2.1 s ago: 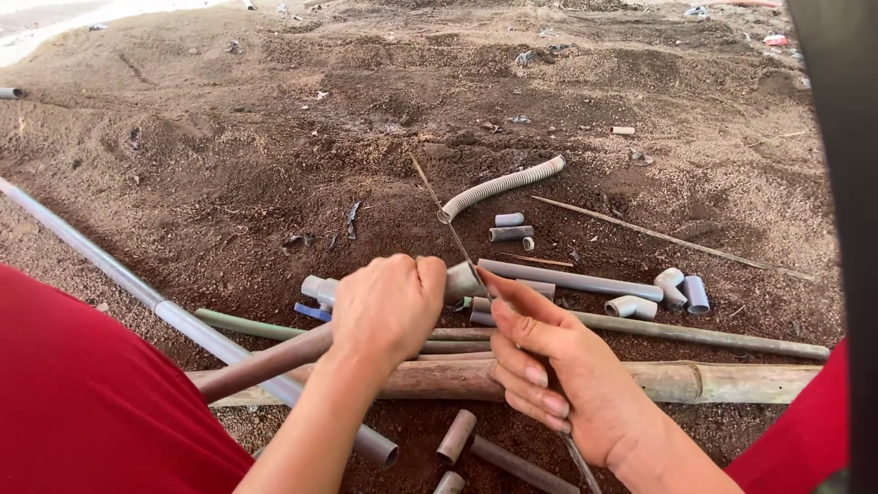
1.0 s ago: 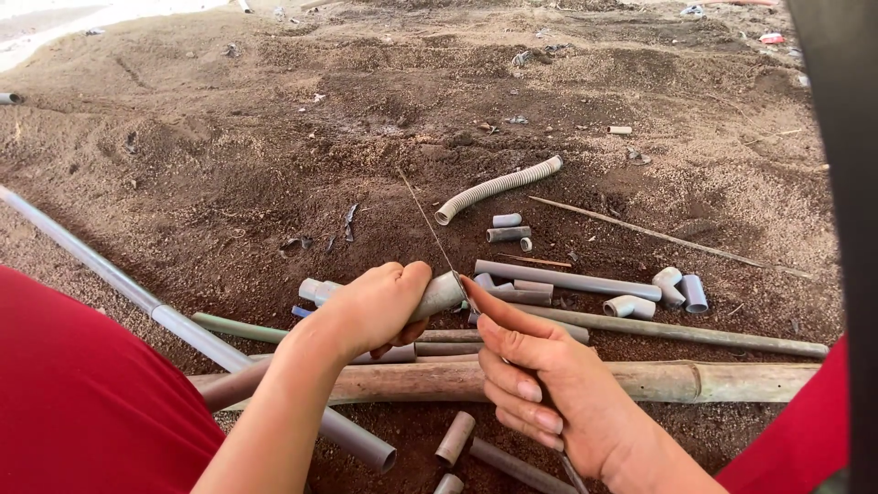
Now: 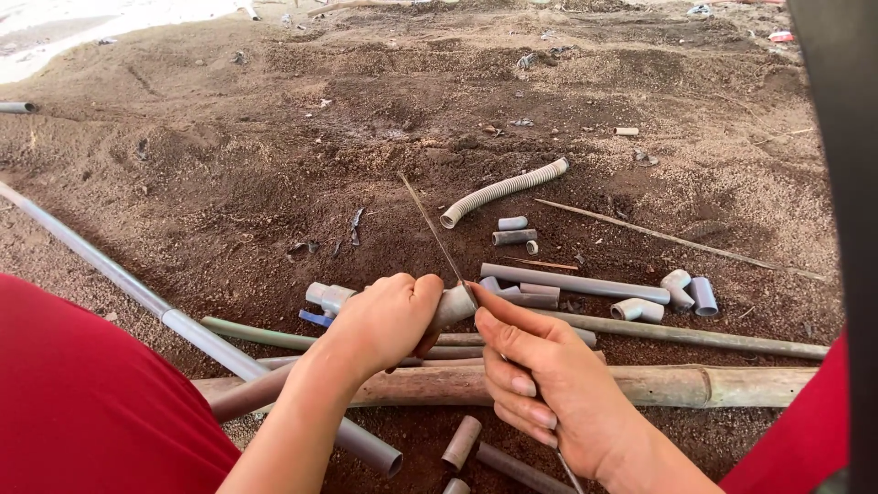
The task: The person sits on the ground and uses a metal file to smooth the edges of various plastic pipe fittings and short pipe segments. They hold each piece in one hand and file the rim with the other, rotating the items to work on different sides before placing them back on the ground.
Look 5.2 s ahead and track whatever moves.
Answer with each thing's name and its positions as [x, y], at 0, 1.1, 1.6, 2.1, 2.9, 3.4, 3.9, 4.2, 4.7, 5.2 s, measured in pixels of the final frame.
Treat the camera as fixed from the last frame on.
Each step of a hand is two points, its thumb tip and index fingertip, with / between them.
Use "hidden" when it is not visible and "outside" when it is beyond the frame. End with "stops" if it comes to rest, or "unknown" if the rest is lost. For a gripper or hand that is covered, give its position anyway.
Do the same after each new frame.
flat metal file blade: [473, 299] [474, 296] [482, 315] [489, 373] [481, 392] [439, 419] [539, 288] [486, 374] [493, 428] [501, 419]
long dusty gray-brown PVC pipe: [261, 391] [252, 345] [276, 376] [283, 389] [254, 417] [142, 417] [248, 447] [282, 444] [296, 444] [303, 445]
long blue-gray jointed PVC pipe: [167, 314] [167, 314] [167, 314] [167, 314] [167, 314] [158, 306] [253, 233] [239, 230] stops
left hand: [426, 288]/[416, 340] [389, 232]/[385, 285] [432, 270]/[419, 312] [446, 318]/[432, 310] [424, 359]/[408, 346] [373, 357]/[369, 341] [423, 396]/[421, 362] [415, 401]/[413, 372] [408, 389]/[409, 374] [410, 391]/[414, 380]
right hand: [489, 317]/[454, 298] [501, 321]/[464, 281] [498, 331]/[479, 343] [498, 389]/[489, 399] [470, 422]/[474, 438] [400, 450]/[421, 452] [530, 285]/[525, 284] [512, 423]/[513, 419] [516, 482]/[544, 490] [518, 469]/outside

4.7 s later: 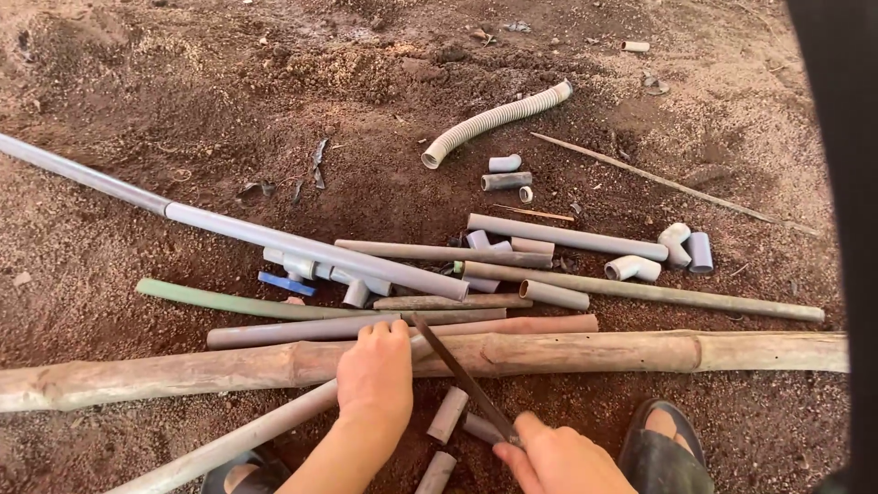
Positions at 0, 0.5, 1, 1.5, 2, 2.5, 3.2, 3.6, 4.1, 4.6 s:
flat metal file blade: [481, 398] [491, 392] [476, 377] [478, 382] [475, 373] [480, 382] [479, 374] [474, 373] [467, 365] [462, 356]
long dusty gray-brown PVC pipe: [274, 421] [282, 422] [287, 422] [280, 418] [280, 416] [272, 425] [257, 429] [254, 430] [267, 433] [262, 437]
right hand: [505, 451]/[531, 458] [508, 443]/[517, 473] [489, 416]/[497, 445] [488, 415]/[494, 447] [490, 411]/[498, 443] [496, 417]/[500, 446] [493, 407]/[506, 443] [489, 410]/[502, 440] [475, 393]/[487, 412] [468, 377]/[475, 402]

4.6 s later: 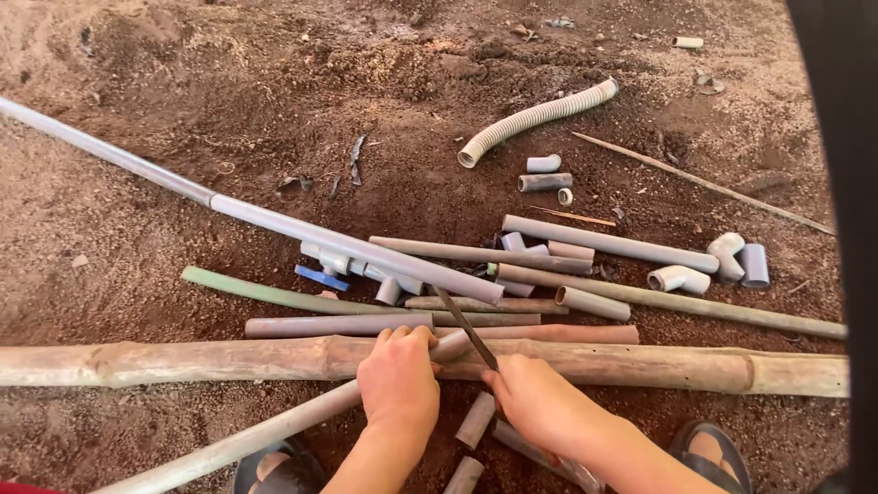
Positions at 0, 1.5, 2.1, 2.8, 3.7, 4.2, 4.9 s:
long dusty gray-brown PVC pipe: [285, 424] [274, 417] [266, 423] [263, 430] [256, 425] [256, 426] [266, 424]
left hand: [423, 366]/[427, 349] [421, 365]/[420, 345] [413, 366]/[416, 347] [413, 372]/[417, 353] [402, 370]/[410, 348] [401, 368]/[410, 347] [415, 364]/[424, 347]
right hand: [491, 377]/[497, 403] [499, 411]/[522, 423] [490, 403]/[509, 414] [498, 420]/[515, 423] [499, 428]/[520, 432] [500, 427]/[519, 435] [487, 389]/[494, 393]

